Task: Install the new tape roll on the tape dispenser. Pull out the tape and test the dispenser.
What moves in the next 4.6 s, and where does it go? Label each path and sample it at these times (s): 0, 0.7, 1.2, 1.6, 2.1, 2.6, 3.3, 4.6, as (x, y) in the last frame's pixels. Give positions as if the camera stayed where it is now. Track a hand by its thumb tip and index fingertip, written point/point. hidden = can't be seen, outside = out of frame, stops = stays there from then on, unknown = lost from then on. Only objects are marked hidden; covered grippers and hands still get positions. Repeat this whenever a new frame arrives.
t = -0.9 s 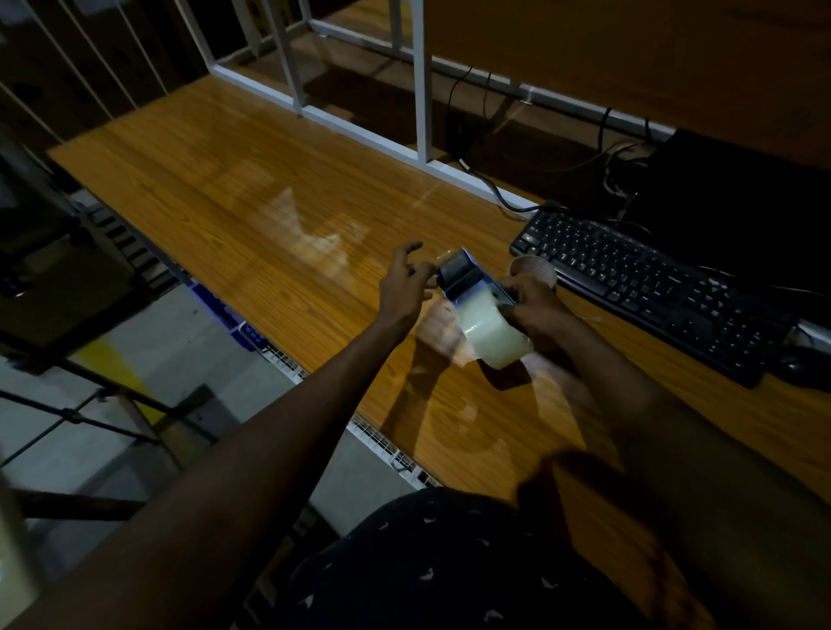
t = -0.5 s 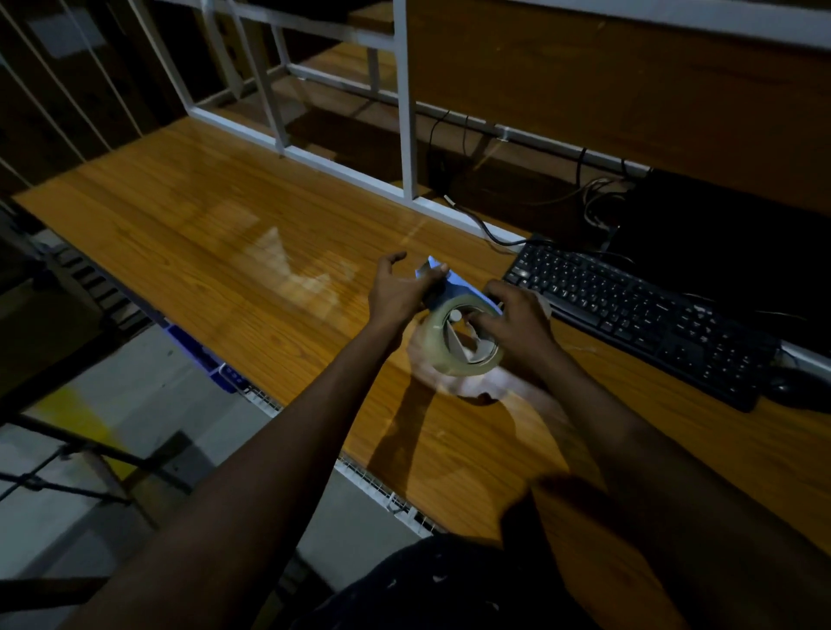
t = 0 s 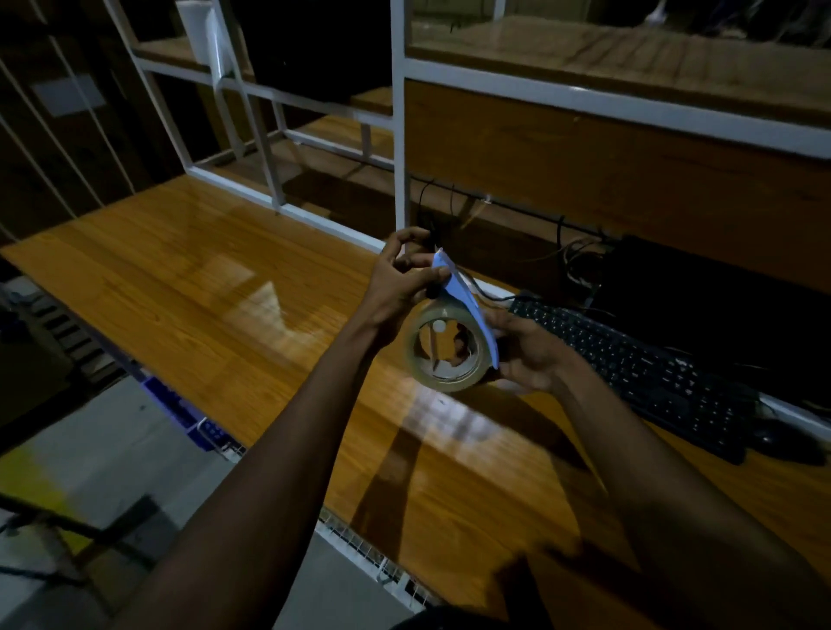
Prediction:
blue tape dispenser with clear tape roll: (454, 327) (530, 44) outside outside outside outside (561, 23) (467, 434)
left hand: (450, 274)/(433, 235) outside outside outside outside outside outside (436, 454)/(426, 412)
right hand: (477, 312)/(456, 317) (515, 81)/(547, 70) outside outside (575, 12)/outside (543, 39)/(576, 35) (541, 86)/(585, 61) (465, 460)/(470, 425)

